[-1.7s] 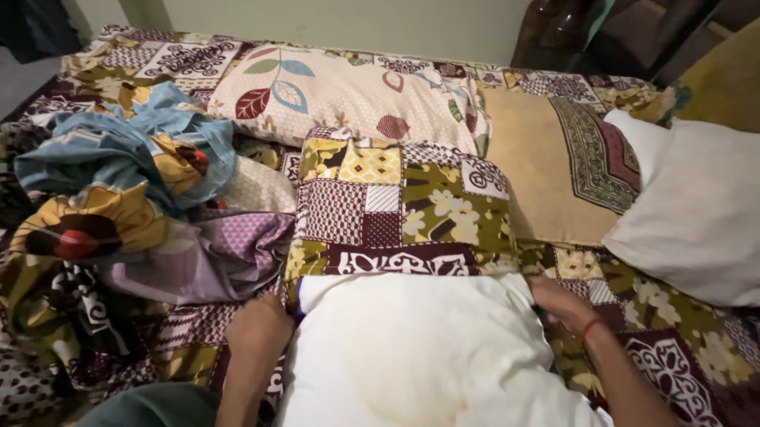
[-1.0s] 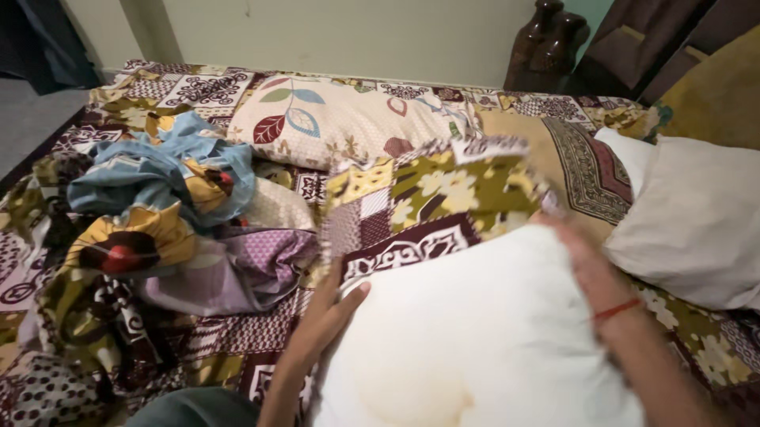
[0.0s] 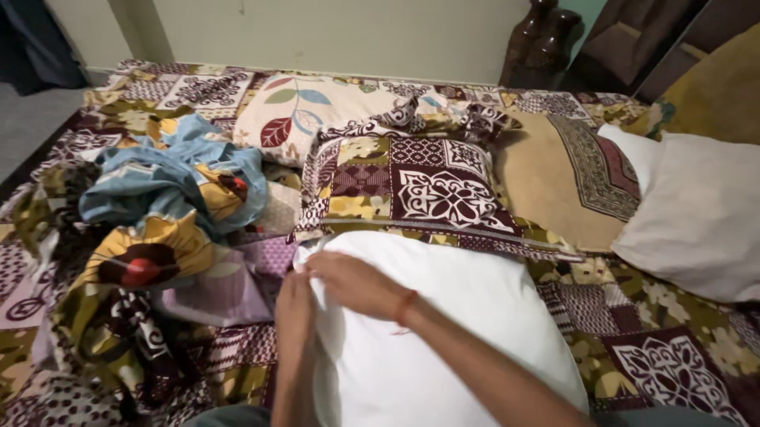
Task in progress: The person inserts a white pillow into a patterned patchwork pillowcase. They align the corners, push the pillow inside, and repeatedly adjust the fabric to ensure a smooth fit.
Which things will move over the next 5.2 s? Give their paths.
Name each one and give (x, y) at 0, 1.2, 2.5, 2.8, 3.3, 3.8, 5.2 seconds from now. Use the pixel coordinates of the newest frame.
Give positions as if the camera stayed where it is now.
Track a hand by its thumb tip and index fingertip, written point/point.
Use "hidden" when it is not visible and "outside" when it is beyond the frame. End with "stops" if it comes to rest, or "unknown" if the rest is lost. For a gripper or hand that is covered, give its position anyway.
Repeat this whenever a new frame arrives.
white pillow with blue trim: (445, 320) (447, 350) (433, 363) (430, 364) (430, 367) (428, 374) (434, 366)
maroon and olive patchwork pillowcase: (404, 184) (412, 201) (413, 211) (407, 210) (407, 207) (402, 211) (400, 211)
left hand: (303, 273)/(308, 270) (418, 302)/(381, 297) (402, 282)/(382, 267) (402, 300)/(388, 275) (417, 300)/(415, 270) (415, 311)/(433, 281) (390, 285)/(384, 280)
right hand: (336, 280)/(321, 274) (514, 276)/(494, 257) (451, 292)/(461, 252) (488, 282)/(476, 262) (445, 296)/(461, 253) (480, 264)/(461, 247) (483, 248)/(463, 246)

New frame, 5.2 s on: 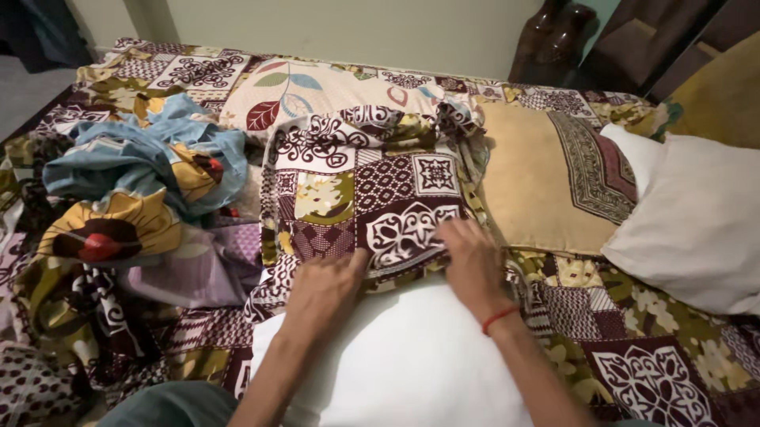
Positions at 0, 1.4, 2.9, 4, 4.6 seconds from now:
white pillow with blue trim: (398, 356) (394, 369) (396, 372) (413, 364) (410, 343)
maroon and olive patchwork pillowcase: (374, 199) (368, 209) (384, 206) (388, 210) (378, 200)
left hand: (359, 273)/(353, 268) (451, 335)/(427, 288) (399, 303)/(404, 255) (260, 272)/(259, 249) (258, 293)/(262, 287)
right hand: (457, 242)/(437, 238) (449, 276)/(436, 253) (415, 320)/(430, 312) (294, 372)/(282, 311) (327, 273)/(328, 270)

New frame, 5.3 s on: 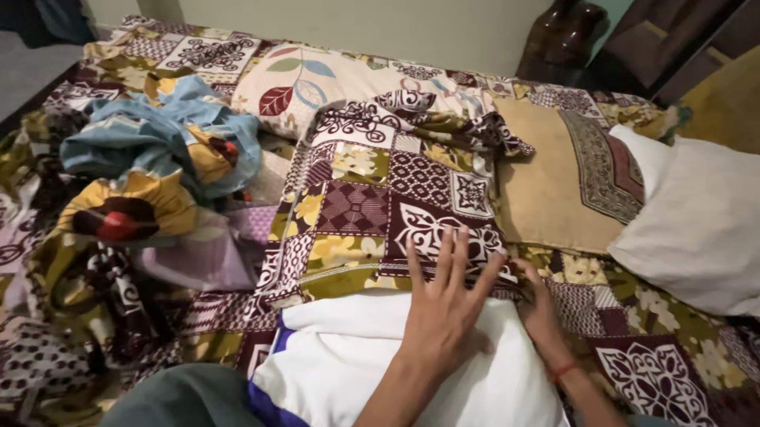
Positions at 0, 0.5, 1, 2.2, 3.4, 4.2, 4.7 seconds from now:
white pillow with blue trim: (398, 362) (435, 357) (427, 353) (400, 341) (411, 349) (447, 363) (411, 365)
left hand: (491, 353)/(497, 252) (457, 272)/(459, 263) (463, 295)/(448, 245) (480, 307)/(508, 247) (332, 305)/(340, 314) (322, 306)/(322, 302) (283, 300)/(241, 277)
right hand: (512, 295)/(516, 259) (518, 302)/(512, 283) (522, 286)/(537, 254) (531, 297)/(522, 282) (331, 245)/(325, 225) (296, 320)/(297, 325) (477, 300)/(472, 245)

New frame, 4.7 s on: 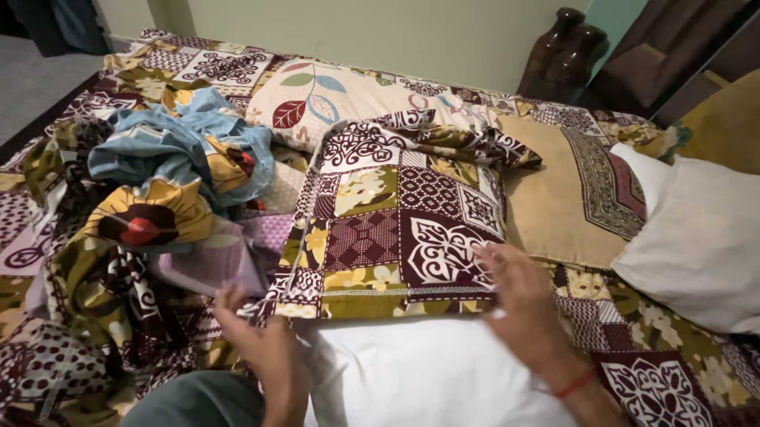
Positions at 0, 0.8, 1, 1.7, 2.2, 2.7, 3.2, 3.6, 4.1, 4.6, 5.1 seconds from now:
white pillow with blue trim: (416, 374) (461, 388) (451, 389) (468, 348) (483, 328) (467, 352) (457, 361) (450, 370) (444, 369) (459, 376) (469, 386)
maroon and olive patchwork pillowcase: (398, 225) (413, 234) (418, 237) (421, 217) (444, 202) (440, 208) (428, 212) (421, 213) (417, 220) (418, 217) (418, 225)
left hand: (289, 308)/(248, 284) (448, 347)/(426, 346) (449, 320)/(430, 322) (420, 128)/(406, 119) (423, 127)/(412, 80) (490, 253)/(479, 220) (435, 298)/(437, 286) (447, 316)/(427, 313) (426, 312)/(422, 307) (475, 310)/(474, 283) (492, 332)/(489, 329)
right hand: (480, 310)/(476, 256) (509, 323)/(483, 291) (489, 315)/(480, 300) (489, 322)/(480, 312) (504, 308)/(484, 293) (478, 318)/(487, 275) (468, 318)/(477, 290) (459, 318)/(472, 282) (477, 337)/(489, 293) (497, 324)/(517, 277) (521, 326)/(519, 276)

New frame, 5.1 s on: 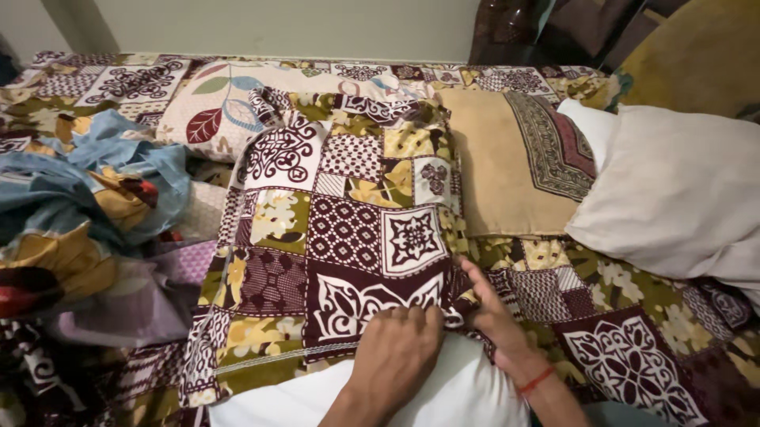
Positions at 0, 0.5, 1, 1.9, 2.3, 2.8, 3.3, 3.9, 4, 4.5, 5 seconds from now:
white pillow with blue trim: (410, 391) (374, 391) (369, 391) (361, 398) (363, 403) (378, 394) (385, 398) (356, 392) (357, 395) (360, 385) (338, 376)
maroon and olive patchwork pillowcase: (338, 225) (344, 229) (341, 228) (341, 231) (347, 231) (338, 231) (337, 226) (340, 218) (339, 216) (329, 211) (326, 203)
left hand: (425, 331)/(423, 328) (492, 300)/(483, 281) (486, 311)/(482, 311) (436, 308)/(430, 305) (452, 330)/(447, 328) (349, 316)/(351, 298) (391, 324)/(373, 334) (261, 335)/(224, 311) (259, 335)/(219, 319) (274, 352)/(261, 335) (275, 330)/(261, 292)
right hand: (460, 315)/(457, 260) (507, 323)/(493, 310) (457, 292)/(453, 302) (457, 299)/(457, 285) (455, 296)/(455, 277) (474, 320)/(476, 276) (437, 303)/(448, 265) (412, 326)/(422, 255) (312, 354)/(306, 285) (273, 283)/(273, 285) (256, 247)/(230, 239)

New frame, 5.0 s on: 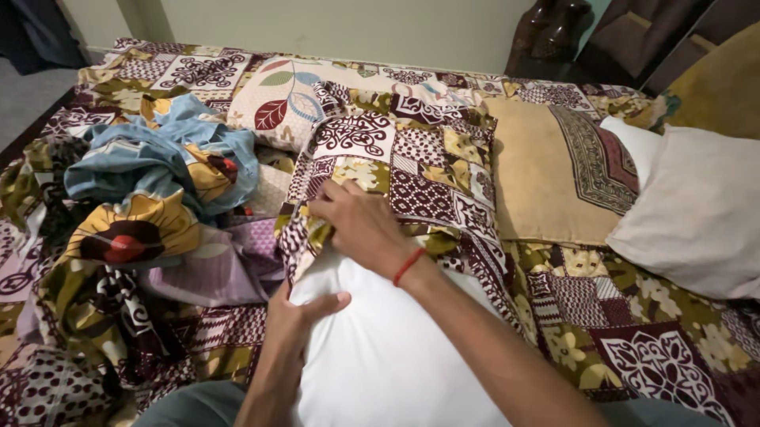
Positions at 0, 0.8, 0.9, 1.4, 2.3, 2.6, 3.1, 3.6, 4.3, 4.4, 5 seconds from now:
white pillow with blue trim: (398, 344) (415, 360) (412, 359) (395, 353) (391, 371) (394, 372) (414, 355) (420, 364) (393, 362) (394, 357) (395, 375)
maroon and olive patchwork pillowcase: (398, 190) (391, 199) (392, 198) (380, 190) (385, 201) (388, 201) (388, 199) (381, 216) (378, 209) (377, 204) (392, 210)
left hand: (345, 298)/(329, 265) (311, 281)/(305, 276) (310, 279)/(303, 274) (302, 283)/(299, 268) (330, 283)/(315, 274) (322, 281)/(309, 272) (324, 294)/(306, 273) (320, 291)/(287, 267) (282, 318)/(261, 297) (298, 305)/(230, 291) (333, 283)/(311, 276)
right hand: (333, 223)/(313, 214) (302, 291)/(304, 286) (300, 291)/(305, 285) (362, 247)/(344, 234) (345, 286)/(361, 286) (345, 295)/(356, 282) (302, 269)/(283, 255) (308, 321)/(286, 316) (406, 268)/(394, 253) (400, 271)/(391, 257) (394, 318)/(385, 311)

